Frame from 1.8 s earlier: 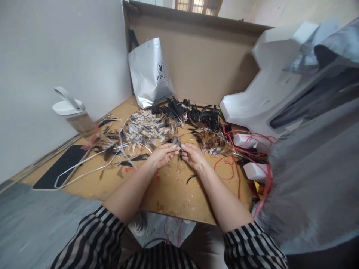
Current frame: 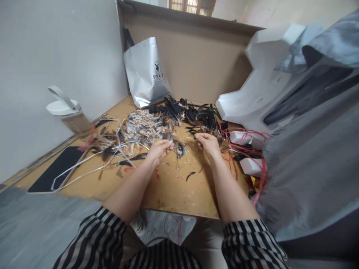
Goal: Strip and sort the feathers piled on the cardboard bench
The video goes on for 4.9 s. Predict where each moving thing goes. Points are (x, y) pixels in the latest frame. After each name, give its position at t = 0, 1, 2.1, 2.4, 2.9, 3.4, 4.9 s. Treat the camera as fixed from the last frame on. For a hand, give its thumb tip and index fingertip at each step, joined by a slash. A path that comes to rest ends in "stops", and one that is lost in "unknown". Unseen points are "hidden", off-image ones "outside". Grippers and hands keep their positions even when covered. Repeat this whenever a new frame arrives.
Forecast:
bunch of brown and grey feathers: (167, 135) (160, 133) (168, 138) (167, 137) (168, 137) (169, 136) (161, 132)
left hand: (173, 142)/(171, 143) (162, 137)/(161, 137) (174, 144)/(174, 143) (172, 143)/(172, 143) (172, 142)/(172, 143) (174, 143)/(173, 143) (161, 135)/(161, 136)

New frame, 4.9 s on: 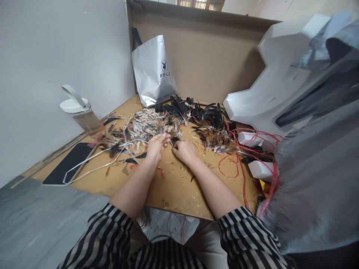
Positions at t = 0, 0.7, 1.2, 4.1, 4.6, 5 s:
bunch of brown and grey feathers: (167, 131) (172, 136) (172, 136) (169, 132) stops
left hand: (167, 135)/(166, 135) (177, 142)/(178, 140) (177, 142)/(178, 141) (173, 138)/(173, 138) stops
right hand: (175, 148)/(175, 148) (181, 136)/(180, 138) (179, 138)/(178, 139) unknown

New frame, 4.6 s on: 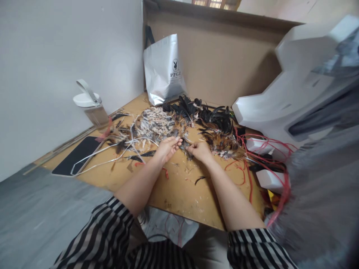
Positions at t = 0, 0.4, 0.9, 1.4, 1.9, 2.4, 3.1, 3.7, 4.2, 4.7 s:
bunch of brown and grey feathers: (176, 133) (176, 133) (178, 135) (181, 139) stops
left hand: (179, 138)/(179, 139) (180, 139)/(180, 139) (182, 142)/(182, 141) (185, 146)/(186, 145) (186, 145)/(187, 144) (185, 145)/(185, 145) (189, 146)/(188, 148) (186, 143)/(185, 145) stops
right hand: (186, 148)/(190, 152) (189, 149)/(188, 151) (194, 141)/(194, 144) (188, 142)/(189, 145) (188, 141)/(190, 144) (190, 139)/(193, 144) (187, 142)/(189, 145) (201, 151)/(201, 153) (201, 152)/(201, 153) (190, 144)/(190, 145)

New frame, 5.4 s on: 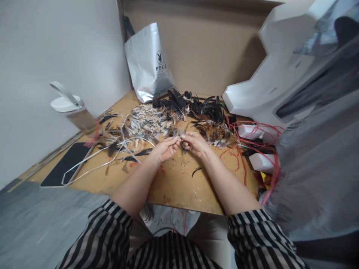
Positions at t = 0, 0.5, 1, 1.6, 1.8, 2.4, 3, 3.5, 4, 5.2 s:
bunch of brown and grey feathers: (176, 132) (178, 134) (173, 130) (169, 129) (171, 129) (178, 134) stops
left hand: (178, 139)/(179, 138) (182, 141)/(182, 141) (175, 136)/(175, 137) (172, 135)/(172, 135) (174, 135)/(173, 136) (180, 141)/(183, 139) (181, 140)/(181, 141) (181, 141)/(182, 141) (182, 141)/(182, 143) (184, 143)/(183, 144)
right hand: (182, 137)/(184, 138) (181, 136)/(185, 140) (193, 130)/(192, 132) (180, 133)/(183, 132) (182, 130)/(185, 132) (184, 137)/(184, 138) (184, 136)/(182, 139) (184, 137)/(184, 138) stops

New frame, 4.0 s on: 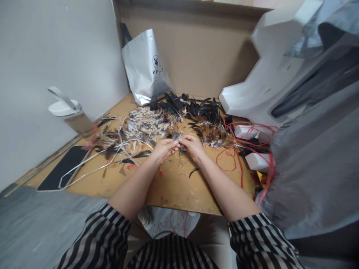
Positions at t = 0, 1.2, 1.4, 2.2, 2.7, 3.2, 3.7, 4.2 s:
grey-brown feather: hidden hidden hidden (187, 142) (184, 133) hidden hidden hidden
right hand: (179, 139)/(180, 141) (179, 139)/(181, 142) (184, 140)/(184, 141) (188, 149)/(188, 151) (184, 141)/(185, 140) (180, 139)/(182, 141) (178, 139)/(180, 141) (179, 140)/(182, 144)

